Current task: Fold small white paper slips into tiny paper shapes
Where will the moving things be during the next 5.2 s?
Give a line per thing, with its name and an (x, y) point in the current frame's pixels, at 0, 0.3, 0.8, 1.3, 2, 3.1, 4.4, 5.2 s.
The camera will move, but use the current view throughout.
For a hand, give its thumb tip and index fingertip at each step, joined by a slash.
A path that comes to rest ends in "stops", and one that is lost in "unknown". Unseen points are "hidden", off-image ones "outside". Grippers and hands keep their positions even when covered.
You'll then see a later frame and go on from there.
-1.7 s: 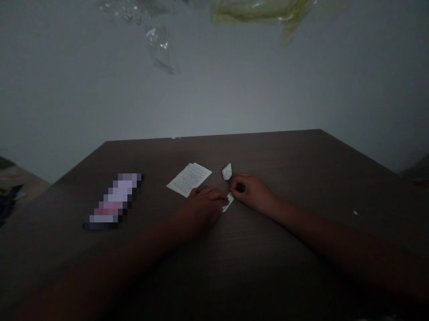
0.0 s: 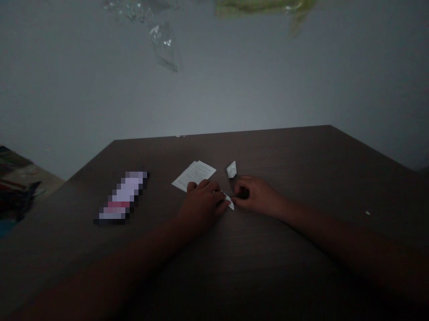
small folded white paper shape: (229, 202) (229, 201) (229, 201) (229, 201) (230, 197) (225, 188) (232, 189) (233, 192)
left hand: (224, 201)/(223, 204) (227, 206)/(223, 206) (220, 208)/(223, 206) (218, 203)/(223, 202) (219, 197)/(225, 200) (222, 193)/(219, 197) (224, 199)/(225, 195) (230, 206)/(231, 203)
right hand: (232, 201)/(237, 197) (231, 202)/(237, 197) (234, 214)/(236, 199) (236, 210)/(233, 201) (235, 197)/(233, 196) (235, 192)/(236, 193) (229, 196)/(232, 197) (229, 201)/(233, 199)

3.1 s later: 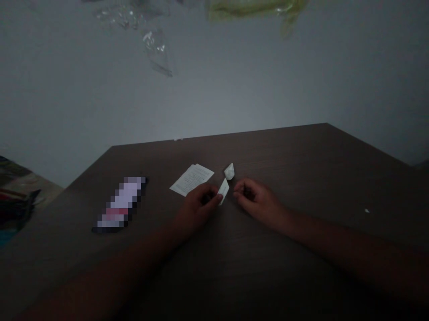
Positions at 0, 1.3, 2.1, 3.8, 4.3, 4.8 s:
small folded white paper shape: (223, 191) (230, 192) (231, 195) (212, 176) (211, 176) (224, 189)
folded white paper shape: (229, 172) (229, 172) (229, 172) (228, 171) (224, 193) (228, 198)
left hand: (221, 196)/(217, 199) (223, 202)/(223, 197) (228, 208)/(229, 205) (214, 186)/(207, 185) (208, 185)/(206, 182) (217, 198)/(221, 194)
right hand: (233, 195)/(234, 195) (227, 198)/(230, 199) (227, 204)/(231, 201) (229, 192)/(221, 183) (231, 200)/(230, 200) (233, 200)/(235, 196)

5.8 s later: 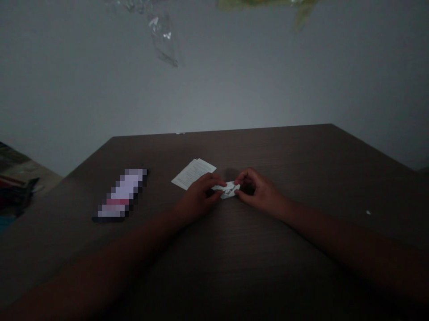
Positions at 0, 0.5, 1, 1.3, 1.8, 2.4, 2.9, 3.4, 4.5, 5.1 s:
small folded white paper shape: (226, 187) (228, 188) (228, 189) (229, 191) (225, 192) (230, 190) (229, 192) (229, 195) stops
right hand: (236, 193)/(237, 184) (237, 193)/(237, 186) (239, 192)/(236, 189) (238, 191)/(234, 189) (234, 192)/(229, 195) (242, 192)/(238, 196) (237, 195)/(238, 200) (239, 202)/(239, 203) (237, 192)/(236, 196) (235, 195)/(236, 200)

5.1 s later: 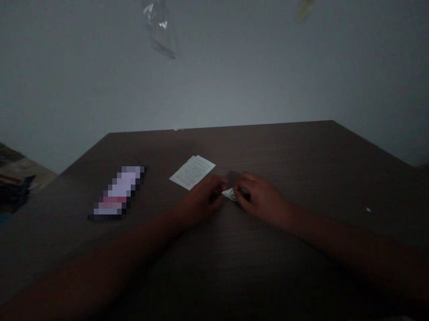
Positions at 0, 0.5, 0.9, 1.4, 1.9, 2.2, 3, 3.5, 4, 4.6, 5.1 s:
small folded white paper shape: (229, 193) (232, 194) (235, 196) (232, 195) (230, 183) (229, 172) (231, 164) hidden hidden hidden hidden
folded white paper shape: (231, 195) (232, 195) (235, 197) (232, 195) (230, 184) (229, 172) (232, 165) stops
stack of white paper slips: (192, 171) (192, 171) (192, 171) (192, 171) (192, 171) (192, 171) (199, 170) (216, 179) (210, 165) (205, 173) (199, 177)
single printed white paper slip: hidden hidden hidden hidden hidden hidden hidden (211, 199) (210, 189) (212, 192) (221, 179)
left hand: (218, 198)/(227, 187) (225, 200)/(230, 200) (227, 200)/(230, 203) (225, 199)/(232, 198) (216, 187)/(222, 186) (208, 179)/(213, 172) (202, 177)/(202, 183) (203, 181)/(203, 181) (191, 169)/(194, 167) (191, 174)/(194, 172) (202, 184)/(206, 185)
right hand: (234, 192)/(235, 197) (234, 196)/(234, 197) (236, 195)/(238, 198) (235, 194)/(237, 196) (234, 189)/(229, 183) (239, 178)/(236, 179) (240, 173)/(232, 166) (220, 210)/(210, 194) (220, 214)/(211, 194) (224, 203)/(228, 202) (228, 196)/(224, 180)

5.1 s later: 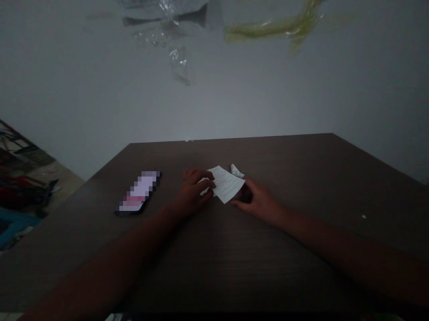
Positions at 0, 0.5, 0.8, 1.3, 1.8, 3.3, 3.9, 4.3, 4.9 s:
stack of white paper slips: (208, 181) (200, 182) (194, 177) (194, 181) stops
single printed white paper slip: (227, 185) (229, 198) (221, 210) (235, 204) (237, 207) (237, 201) (229, 202) (230, 199) (233, 205)
left hand: (210, 189)/(213, 189) (215, 195)/(222, 190) (207, 186)/(213, 184) (224, 214)/(236, 203) (228, 222)/(237, 200) (225, 215)/(230, 199) (227, 220)/(232, 204) (228, 216)/(231, 208) (234, 220)/(234, 203)
right hand: (233, 201)/(229, 185) (237, 211)/(235, 220) (240, 219)/(234, 231) (250, 194)/(246, 204) (250, 196)/(240, 202) (254, 184)/(252, 184) (237, 204)/(235, 207) (240, 203)/(230, 205) (239, 205)/(231, 210)

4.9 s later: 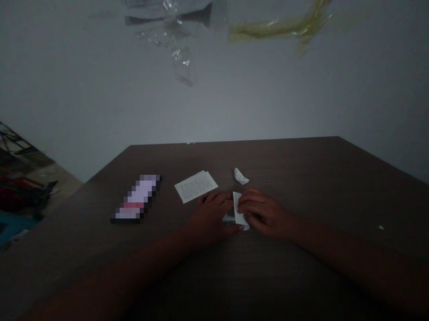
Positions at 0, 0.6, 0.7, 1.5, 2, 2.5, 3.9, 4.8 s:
left hand: (239, 228)/(238, 209) (224, 228)/(234, 207) (221, 226)/(231, 203) (226, 226)/(226, 207) (226, 225)/(228, 207) (227, 225)/(229, 206) (221, 220)/(227, 207) (223, 219)/(227, 202)
right hand: (244, 213)/(236, 218) (245, 216)/(234, 221) (245, 216)/(234, 220) (242, 222)/(230, 223) (239, 221)/(226, 220) (237, 223)/(226, 220) (238, 230)/(225, 216) (238, 230)/(224, 217)

